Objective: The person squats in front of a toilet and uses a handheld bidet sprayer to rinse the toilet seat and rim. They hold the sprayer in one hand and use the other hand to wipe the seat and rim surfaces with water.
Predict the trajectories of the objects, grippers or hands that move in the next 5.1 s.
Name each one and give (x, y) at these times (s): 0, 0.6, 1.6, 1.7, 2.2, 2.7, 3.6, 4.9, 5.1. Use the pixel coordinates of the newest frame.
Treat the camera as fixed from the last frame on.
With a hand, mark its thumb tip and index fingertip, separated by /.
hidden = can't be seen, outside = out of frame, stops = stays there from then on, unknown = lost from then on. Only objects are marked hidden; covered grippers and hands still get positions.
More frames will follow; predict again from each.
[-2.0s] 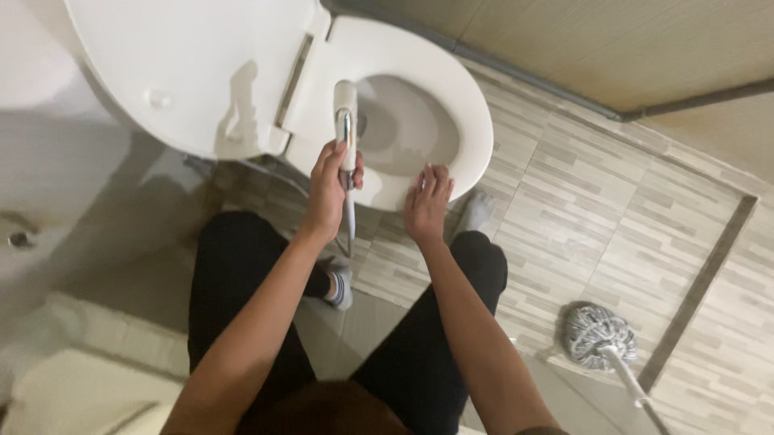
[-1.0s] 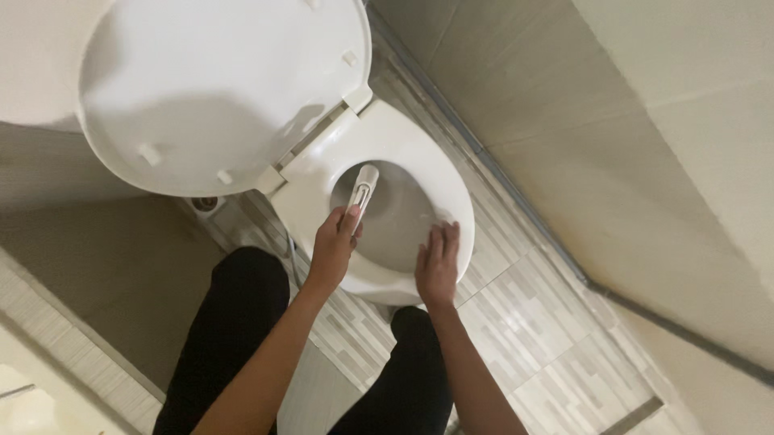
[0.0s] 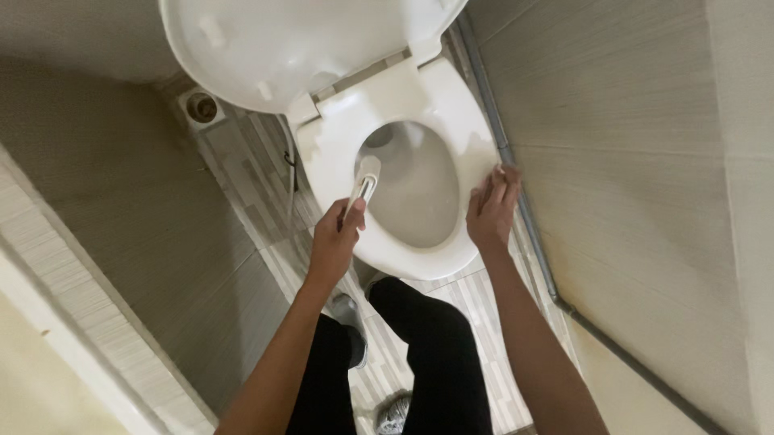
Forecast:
white handheld bidet sprayer: (364, 188) (354, 177) (349, 160) (346, 154) (336, 149) (294, 145) (291, 146) (323, 148) (335, 137)
left hand: (361, 202)/(364, 207) (351, 187)/(353, 203) (345, 174)/(345, 177) (341, 170)/(340, 171) (332, 163)/(329, 175) (286, 162)/(290, 166) (282, 162)/(285, 164) (315, 159)/(313, 177) (327, 151)/(326, 165)
right hand: (474, 191)/(493, 169) (448, 116)/(473, 89) (361, 88)/(364, 62) (365, 87)/(368, 62) (360, 92)/(368, 67) (315, 94)/(311, 66) (313, 154)/(312, 124) (324, 189)/(327, 161) (319, 181)/(322, 154)

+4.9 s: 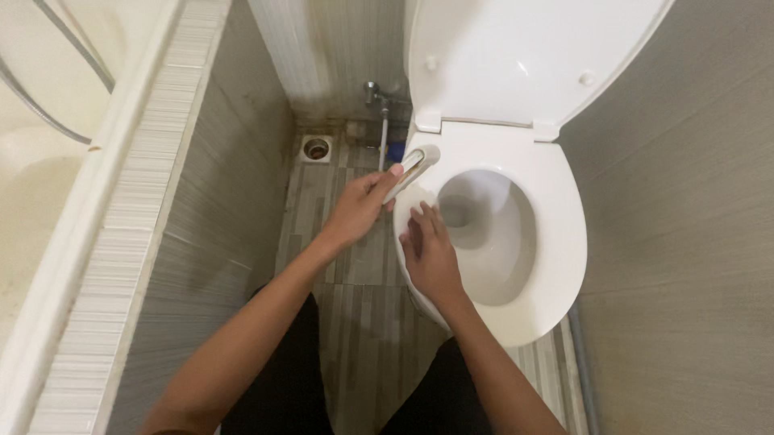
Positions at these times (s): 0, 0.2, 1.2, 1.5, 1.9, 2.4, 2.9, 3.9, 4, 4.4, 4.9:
white handheld bidet sprayer: (409, 168) (423, 161) (389, 170) (399, 179) (429, 190) (453, 163) (444, 165) (392, 114) (369, 131) (366, 158) (374, 108)
pink scrubbing sponge: hidden (404, 219) (485, 315) (513, 349) (491, 354) (485, 315) (511, 297) (545, 191) (528, 160) (487, 61) outside
white toilet seat ring: (491, 232) (491, 232) (491, 232) (491, 232) (491, 232) (491, 232) (496, 121) (434, 30) (418, 12) outside outside
left hand: (397, 169)/(393, 205) (411, 163)/(410, 198) (372, 174)/(388, 194) (385, 181)/(397, 206) (420, 189)/(418, 213) (448, 156)/(438, 187) (433, 157)/(427, 188) (359, 110)/(387, 139) (337, 122)/(373, 153) (335, 150)/(372, 170) (348, 105)/(372, 129)
right hand: (404, 236)/(415, 210) (401, 224)/(410, 199) (431, 271)/(441, 243) (509, 325)/(554, 318) (507, 317)/(538, 345) (511, 290)/(512, 305) (534, 277)/(517, 288) (586, 160)/(576, 167) (581, 120)/(571, 126) unknown

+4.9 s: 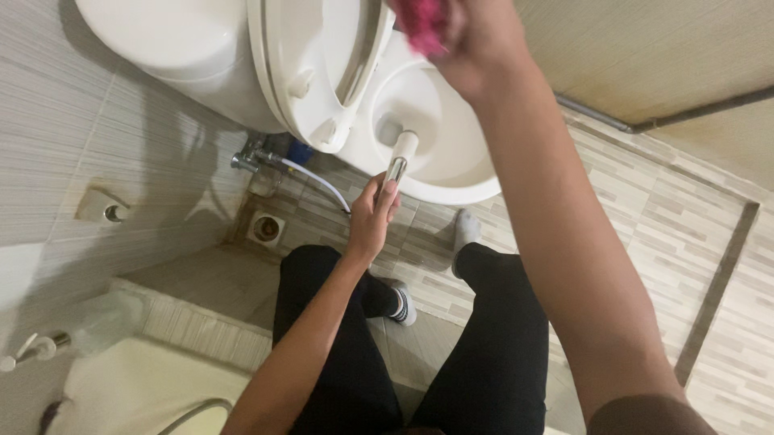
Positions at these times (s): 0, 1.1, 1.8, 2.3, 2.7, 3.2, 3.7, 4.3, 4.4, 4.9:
white handheld bidet sprayer: (398, 164) (412, 143) (414, 132) (417, 127) (412, 126) (417, 133) (430, 152) (421, 158) stops
pink scrubbing sponge: (422, 22) (455, 183) (442, 99) (469, 141) (440, 104) (461, 123) (455, 150) (455, 162) (463, 152) (465, 156)
white toilet seat ring: (345, 48) (308, 43) stops
left hand: (394, 184)/(400, 177) (410, 149)/(413, 163) (412, 138)/(416, 151) (415, 135)/(418, 149) (410, 132)/(413, 145) (417, 137)/(420, 153) (427, 154)/(428, 174) (420, 161)/(416, 179) stops
right hand: outside (457, 193)/(466, 172) (452, 117)/(441, 101) (483, 155)/(465, 140) (461, 111)/(449, 95) (473, 140)/(452, 127) (463, 159)/(456, 149) (468, 158)/(456, 154) (464, 161)/(456, 157) (470, 169)/(456, 161)

